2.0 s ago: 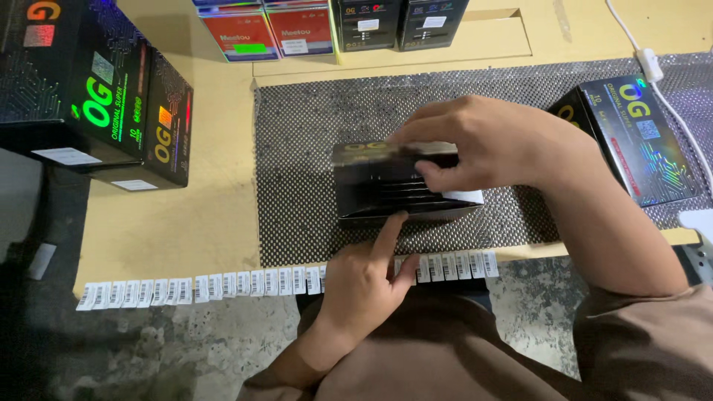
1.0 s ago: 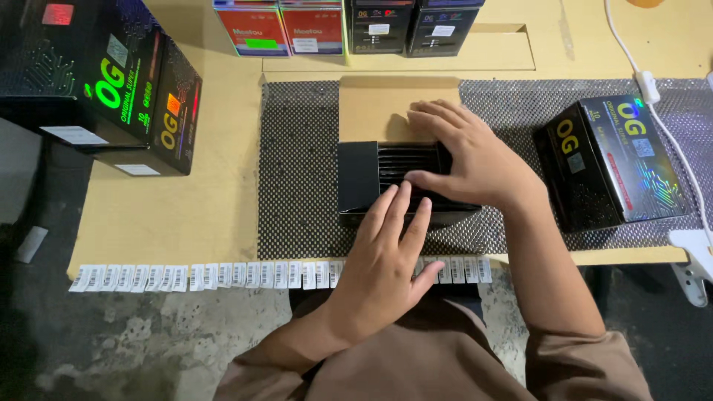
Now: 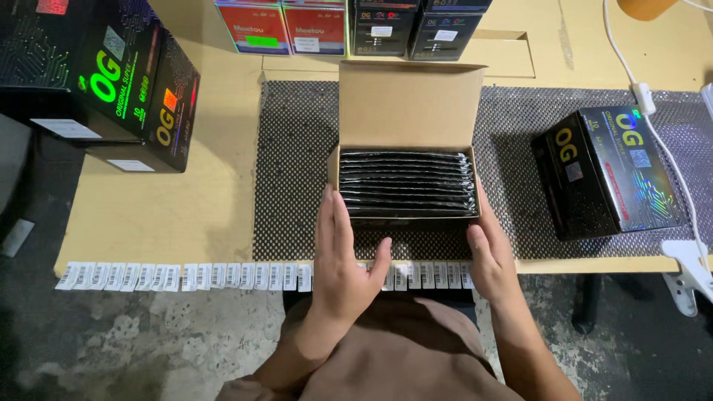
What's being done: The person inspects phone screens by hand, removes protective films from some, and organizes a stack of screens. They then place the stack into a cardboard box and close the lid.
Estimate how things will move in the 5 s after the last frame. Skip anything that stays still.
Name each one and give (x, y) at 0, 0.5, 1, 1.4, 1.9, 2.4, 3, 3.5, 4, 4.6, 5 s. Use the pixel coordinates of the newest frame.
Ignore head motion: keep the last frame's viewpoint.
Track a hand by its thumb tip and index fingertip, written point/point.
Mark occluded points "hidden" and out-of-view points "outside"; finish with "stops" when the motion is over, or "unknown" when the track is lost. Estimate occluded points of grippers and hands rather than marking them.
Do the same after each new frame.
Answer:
black OG cardboard box: (408, 176) (406, 174) (401, 175) (398, 175) (400, 174) (401, 165) (411, 176) (361, 169) (354, 149) (311, 138) (290, 146)
stack of black screen sleeves: (407, 183) (407, 183) (375, 187) (369, 188) (367, 188) (371, 178) (419, 172) (461, 166) (488, 156) (388, 167) (357, 162)
left hand: (387, 239)/(339, 191) (404, 265)/(397, 215) (411, 264)/(403, 216) (411, 268)/(409, 223) (408, 274)/(408, 228) (406, 260)/(407, 213) (397, 218)/(346, 149) (339, 205)/(307, 159) (258, 186)/(271, 165) (246, 188)/(267, 166) (233, 206)/(237, 159)
right hand: (478, 220)/(476, 178) (400, 194)/(403, 156) (387, 180)/(397, 156) (376, 177)/(391, 141) (400, 222)/(390, 157) (395, 216)/(394, 160) (395, 178)/(393, 157) (456, 166)/(449, 157) (492, 143)/(475, 154) (389, 153)/(387, 157) (365, 143)/(380, 141)

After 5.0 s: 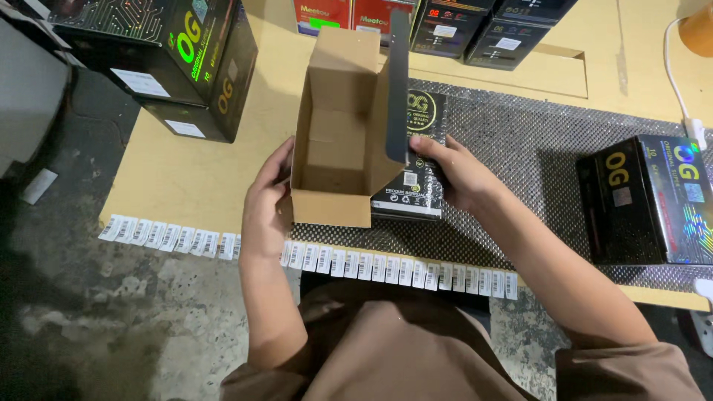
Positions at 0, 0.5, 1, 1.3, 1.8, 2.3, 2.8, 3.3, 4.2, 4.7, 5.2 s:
black OG cardboard box: (345, 131) (304, 133) (306, 129) (309, 132) (310, 132) (307, 126) stops
stack of black screen sleeves: (414, 156) (379, 147) (383, 151) (379, 148) (379, 147) (377, 143) (375, 144) (377, 150) stops
single black screen sleeve: hidden hidden hidden hidden hidden hidden hidden (452, 162) (508, 258) (499, 279) (490, 232)
left hand: (283, 182)/(293, 136) (262, 184)/(264, 137) (258, 171)/(261, 135) (261, 174)/(261, 133) (260, 177)/(262, 136) (260, 173)/(264, 129) (259, 174)/(262, 133) (391, 297)/(403, 278) (470, 299)/(492, 217) (453, 291)/(514, 250) (457, 269)/(492, 211)
right hand: (415, 139)/(424, 140) (376, 130)/(390, 130) (407, 134)/(423, 131) (398, 159)/(421, 137) (400, 158)/(422, 128) (391, 159)/(412, 127) (384, 161)/(419, 130) (466, 185)/(454, 176) (574, 292)/(561, 269) (521, 294)/(526, 311) (655, 298)/(639, 314)

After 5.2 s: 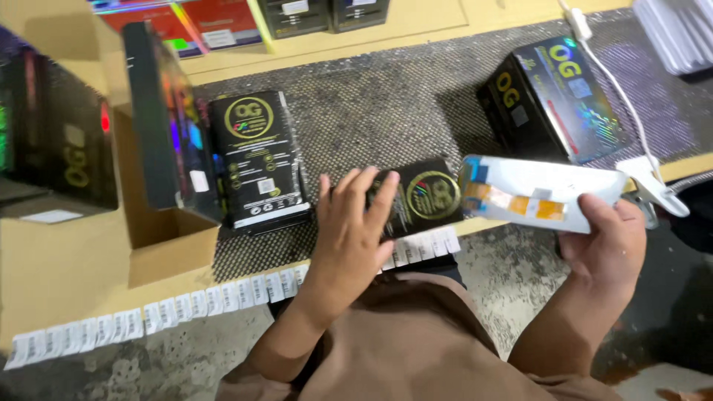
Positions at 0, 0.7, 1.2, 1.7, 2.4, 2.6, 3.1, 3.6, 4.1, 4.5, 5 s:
single black screen sleeve: (401, 200) (386, 192) stops
phone screen with printed film and orange cable: (540, 194) (442, 242) (356, 194) (330, 159) (345, 164) (344, 165) (345, 162) (369, 173) (366, 173) (373, 174) (352, 172)
left hand: (396, 242)/(398, 178) (396, 269)/(439, 230) (373, 264)/(352, 189) (351, 255)/(362, 178) (359, 251)/(369, 169) (356, 254)/(338, 164) (351, 225)/(376, 172) (392, 245)/(378, 192) (392, 251)/(391, 208) (394, 248)/(385, 200) (390, 243)/(368, 189)
right hand: (583, 197)/(575, 217) (469, 196)/(503, 221) (400, 246)/(396, 188) (385, 274)/(376, 283) (390, 266)/(384, 262) (390, 268)/(387, 271) (405, 287)/(405, 275) (403, 223)/(383, 185) (400, 236)/(391, 174) (407, 233)/(403, 189) (397, 244)/(387, 233)

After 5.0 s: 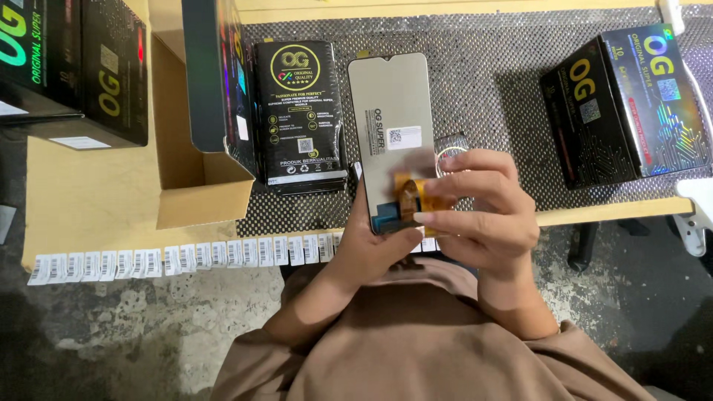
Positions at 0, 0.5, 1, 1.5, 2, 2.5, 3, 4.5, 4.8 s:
phone screen with printed film and orange cable: (396, 143) (397, 148) (393, 150) (391, 147) (421, 144) (445, 172) (439, 179) (415, 120) (414, 129)
left hand: (422, 225)/(406, 164) (409, 235)/(400, 173) (408, 242)/(398, 174) (405, 235)/(395, 172) (406, 215)/(392, 161) (418, 240)/(421, 231) (425, 251)/(433, 239) (409, 214)/(405, 187) (410, 213)/(407, 204)
right hand: (434, 228)/(424, 215) (413, 238)/(409, 214) (411, 233)/(411, 219) (407, 233)/(407, 217) (423, 227)/(435, 137) (455, 188)/(446, 165) (489, 110)/(499, 102) (574, 232)/(568, 230) (578, 241)/(575, 241)

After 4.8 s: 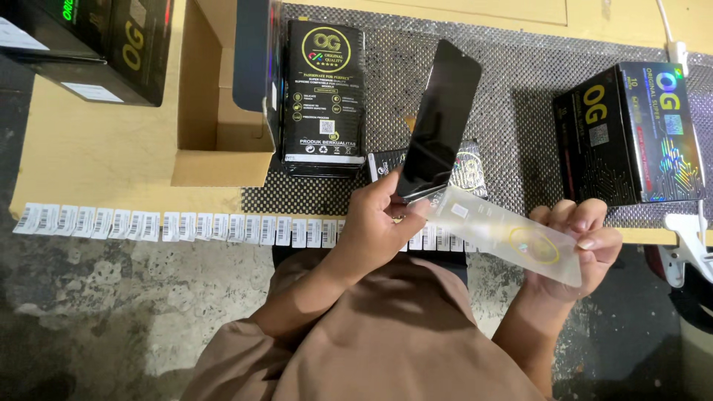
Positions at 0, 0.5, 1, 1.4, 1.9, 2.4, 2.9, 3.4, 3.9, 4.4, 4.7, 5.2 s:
phone screen with printed film and orange cable: (440, 123) (449, 110) (431, 106) (412, 106) (437, 116) (459, 124) (475, 160) (466, 163) (465, 144) (472, 158) (479, 163) (460, 148)
left hand: (424, 205)/(422, 196) (420, 201)/(440, 181) (395, 171)/(436, 193) (380, 159)/(407, 172) (414, 181)/(432, 178) (413, 224)/(426, 187) (436, 223)/(448, 213) (437, 229)/(441, 213) (426, 222)/(428, 206) (434, 233)/(435, 224) (431, 234)/(436, 217) (426, 209)/(430, 210)
right hand: (583, 251)/(579, 251) (560, 307)/(536, 323) (351, 251)/(350, 256) (332, 202)/(330, 198) (330, 193)/(329, 206) (459, 236)/(457, 248) (579, 108)/(588, 111) (562, 112)/(574, 106) (442, 257)/(425, 204) (575, 136)/(570, 89) (565, 114)/(554, 93) (471, 146)/(490, 159)

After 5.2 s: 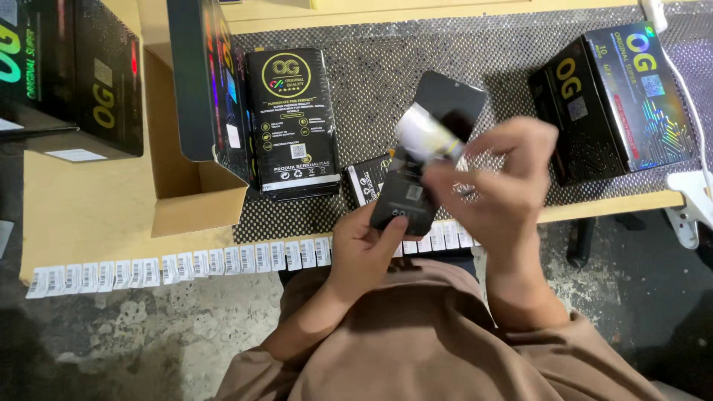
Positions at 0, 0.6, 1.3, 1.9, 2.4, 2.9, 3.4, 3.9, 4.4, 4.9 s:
phone screen with printed film and orange cable: (429, 154) (428, 162) (428, 157) (440, 167) (416, 148) (418, 148) (408, 145) (408, 146) (409, 146) (396, 130)
left hand: (405, 219)/(411, 218) (403, 216)/(396, 234) (404, 216)/(403, 224) (409, 227)/(411, 215) (407, 221)/(406, 210) (411, 225)/(409, 211) (409, 225)/(408, 214) (410, 223)/(411, 212) (416, 219)/(416, 208) (403, 208)/(403, 193)
right hand: (434, 153)/(454, 164) (490, 101)/(496, 94) (438, 245)/(419, 216) (493, 173)/(478, 122) (403, 218)/(408, 190) (426, 195)/(415, 200) (408, 200)/(410, 192) (436, 179)/(418, 202) (434, 174)/(421, 176) (422, 196)/(410, 184)

